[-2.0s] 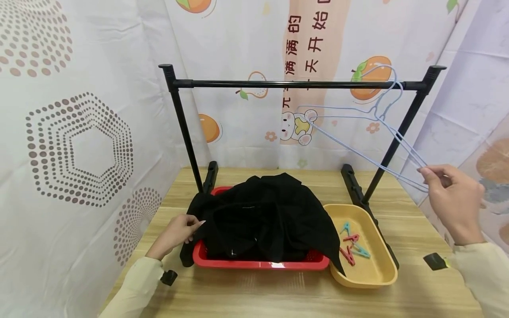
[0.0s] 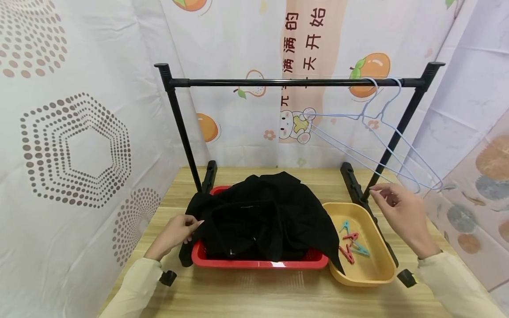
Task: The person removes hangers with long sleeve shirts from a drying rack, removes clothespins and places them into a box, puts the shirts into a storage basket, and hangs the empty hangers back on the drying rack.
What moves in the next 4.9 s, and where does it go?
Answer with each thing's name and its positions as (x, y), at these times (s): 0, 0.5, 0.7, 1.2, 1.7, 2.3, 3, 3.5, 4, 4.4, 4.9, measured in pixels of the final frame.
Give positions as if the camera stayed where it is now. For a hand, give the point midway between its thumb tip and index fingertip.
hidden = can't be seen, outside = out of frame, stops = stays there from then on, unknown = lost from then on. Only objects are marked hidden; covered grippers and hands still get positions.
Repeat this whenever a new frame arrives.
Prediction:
left hand: (197, 228) (197, 228) (197, 228) (197, 229) (191, 224) (195, 229) (216, 217) (225, 249) (219, 255) (216, 217) (232, 185)
right hand: (374, 193) (348, 209) (340, 215) (325, 225) (322, 226) (323, 231) (302, 208) (285, 240) (288, 256) (300, 220) (305, 188)

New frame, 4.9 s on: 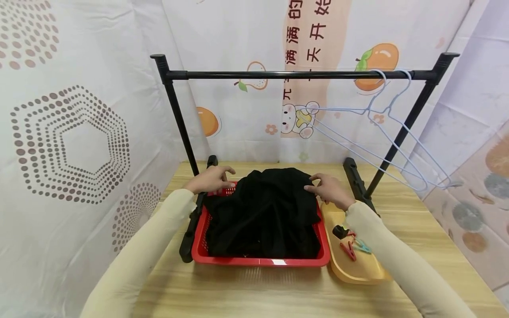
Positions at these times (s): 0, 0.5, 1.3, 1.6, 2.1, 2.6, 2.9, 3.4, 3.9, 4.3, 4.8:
left hand: (233, 181) (244, 184) (239, 179) (228, 177) (216, 229) (220, 243) (218, 238) (221, 195) (223, 186) (219, 187) (219, 182)
right hand: (307, 184) (312, 191) (305, 174) (302, 181) (297, 244) (296, 254) (300, 249) (302, 217) (307, 190) (312, 195) (306, 185)

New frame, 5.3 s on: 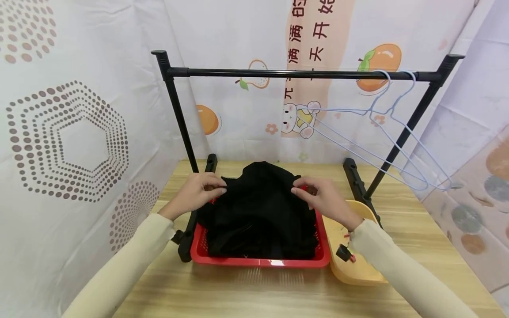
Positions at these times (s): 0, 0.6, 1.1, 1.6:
black long sleeve shirt: (261, 212) (261, 225) stops
left hand: (224, 192) (211, 248) (211, 249) (222, 238)
right hand: (292, 193) (307, 260) (298, 259) (298, 232)

